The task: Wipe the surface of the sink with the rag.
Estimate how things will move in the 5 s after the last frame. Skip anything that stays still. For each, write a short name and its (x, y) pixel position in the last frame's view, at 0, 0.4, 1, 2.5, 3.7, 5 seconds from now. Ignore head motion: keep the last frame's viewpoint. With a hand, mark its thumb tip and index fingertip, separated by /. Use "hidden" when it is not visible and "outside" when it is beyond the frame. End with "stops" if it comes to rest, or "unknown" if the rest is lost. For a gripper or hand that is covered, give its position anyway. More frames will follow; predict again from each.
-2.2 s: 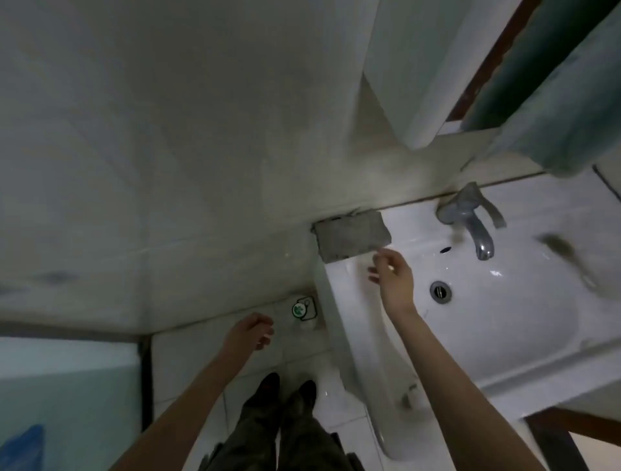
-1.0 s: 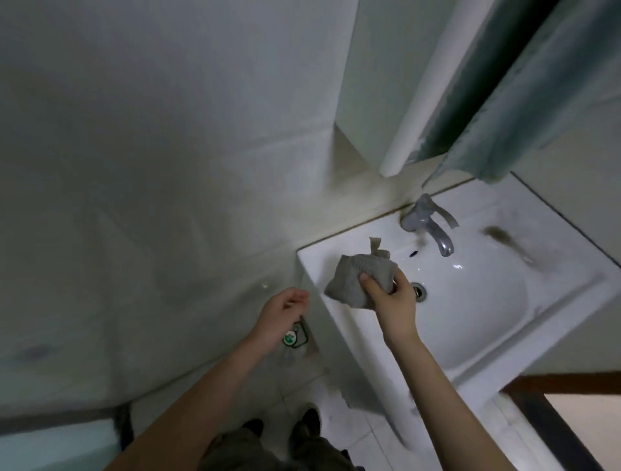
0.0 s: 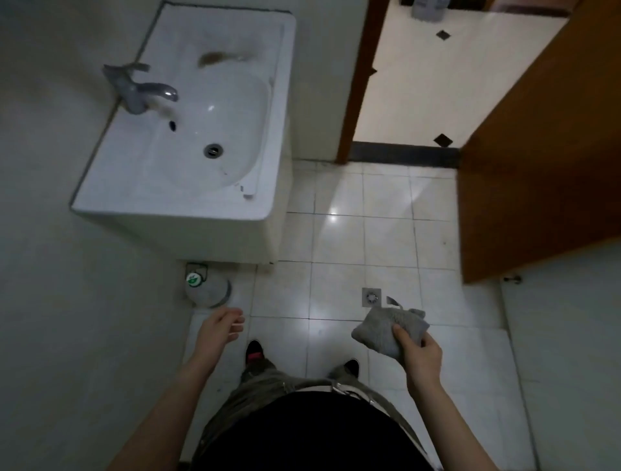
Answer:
gray rag: (388, 329) (478, 298) (508, 161) (311, 2) (243, 56) (193, 78)
left hand: (237, 314)/(243, 316) (294, 312)/(297, 317) (369, 165)/(375, 165) (269, 75)/(270, 77) (260, 75)/(251, 88) (260, 75)/(247, 86)
right hand: (396, 325)/(401, 322) (482, 293)/(486, 292) (513, 157)/(517, 164) outside (232, 57)/(225, 44) (201, 83)/(186, 75)

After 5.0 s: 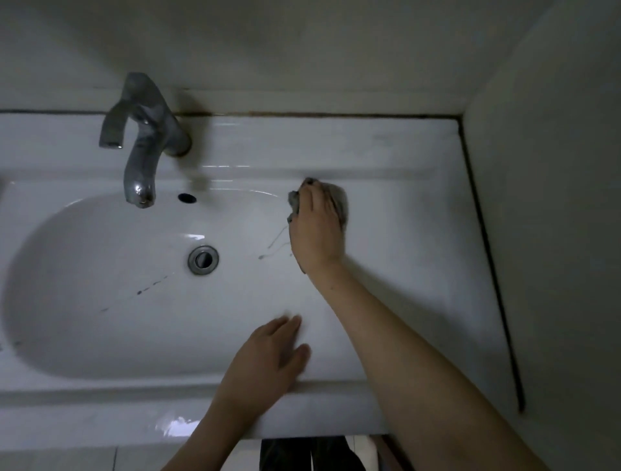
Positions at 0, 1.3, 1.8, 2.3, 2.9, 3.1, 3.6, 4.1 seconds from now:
gray rag: (312, 202) (401, 327) (416, 337) (313, 244) (391, 246) (382, 214) (320, 230) (346, 245)
right hand: (296, 219)/(305, 192) (388, 329)/(385, 302) (412, 323)/(407, 297) (301, 230)/(300, 214) (393, 228)/(409, 209) (394, 189)/(402, 187) (330, 200)/(331, 189) (331, 257)/(340, 232)

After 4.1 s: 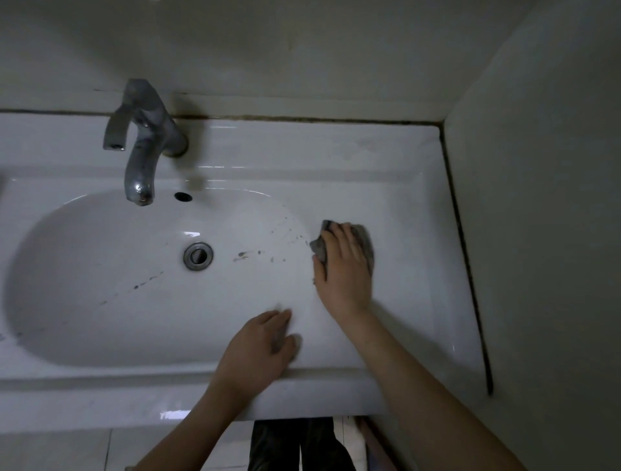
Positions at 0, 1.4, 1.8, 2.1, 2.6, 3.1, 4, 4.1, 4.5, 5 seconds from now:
gray rag: (334, 243) (416, 141) (308, 128) (261, 130) (410, 138) (341, 149) (360, 150) (341, 149) (390, 152) (417, 154)
left hand: (298, 332)/(289, 306) (353, 232)/(337, 200) (354, 237)/(350, 199) unknown
right hand: (320, 253)/(329, 230) (408, 138)/(420, 131) (294, 130)/(296, 128) (251, 134)/(250, 132) (400, 140)/(405, 128) (340, 124)/(337, 121) (351, 184)/(350, 138) (331, 182)/(328, 135) (378, 181)/(378, 143) (409, 155)/(407, 148)

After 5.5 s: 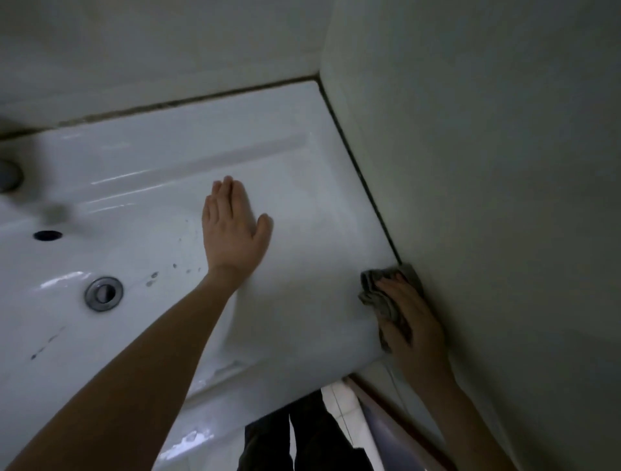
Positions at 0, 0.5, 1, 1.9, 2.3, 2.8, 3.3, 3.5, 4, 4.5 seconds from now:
gray rag: (388, 299) (373, 273) (242, 381) (301, 369) (272, 378) (151, 441) outside outside (174, 439) outside
left hand: (263, 216)/(235, 183) (262, 217)/(234, 185) (261, 218)/(233, 185) (161, 307)/(162, 281) outside outside outside outside outside outside
right hand: (382, 309)/(379, 282) (366, 287)/(365, 263) (223, 404)/(229, 391) (289, 377)/(291, 348) (260, 378)/(268, 368) (138, 455)/(156, 429) outside outside (164, 432)/(174, 428) outside

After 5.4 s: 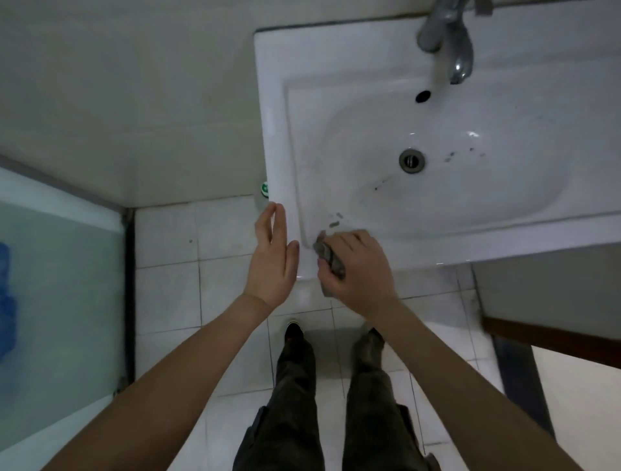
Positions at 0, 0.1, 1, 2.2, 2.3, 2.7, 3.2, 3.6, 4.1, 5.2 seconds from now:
gray rag: (329, 258) (365, 256) (389, 250) (307, 193) (309, 194) (316, 211) (297, 105) (312, 215) (359, 223) (333, 213)
left hand: (293, 237)/(277, 204) (294, 237)/(277, 204) (283, 227)/(268, 206) stops
right hand: (324, 260)/(327, 249) (358, 253)/(360, 244) (383, 237)/(383, 243) (301, 172)/(306, 166) (300, 195)/(308, 165) (306, 209)/(302, 188) (296, 97)/(303, 96) (304, 215)/(307, 199) (354, 219)/(365, 221) (330, 211)/(334, 206)

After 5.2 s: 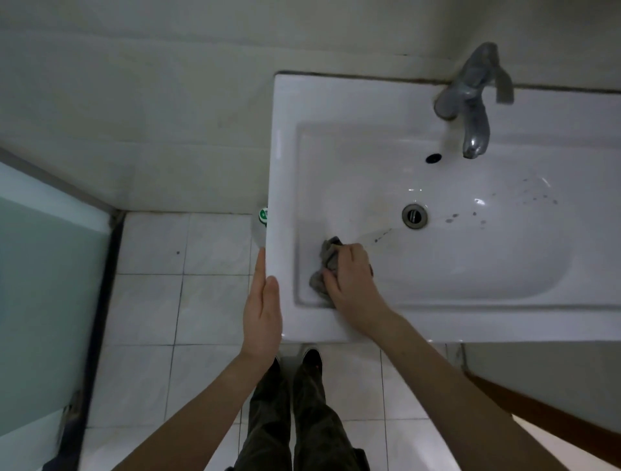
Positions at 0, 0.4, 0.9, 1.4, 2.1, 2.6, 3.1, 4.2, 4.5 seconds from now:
gray rag: (330, 269) (309, 182) (391, 159) (318, 86) (339, 101) (282, 210) (388, 287) (470, 303) (469, 303)
left hand: (271, 279)/(262, 253) (272, 276)/(263, 252) (274, 274)/(266, 249) (274, 276)/(265, 252) (272, 276)/(265, 247) (272, 276)/(263, 251) (275, 276)/(262, 250) (302, 292)/(295, 274) (391, 311)/(387, 313)
right hand: (328, 267)/(332, 261) (309, 173)/(317, 172) (400, 132)/(400, 139) (310, 85)/(327, 83) (336, 93)/(349, 100) (279, 219)/(288, 216) (379, 290)/(390, 288) (471, 308)/(477, 307) (471, 309)/(475, 304)

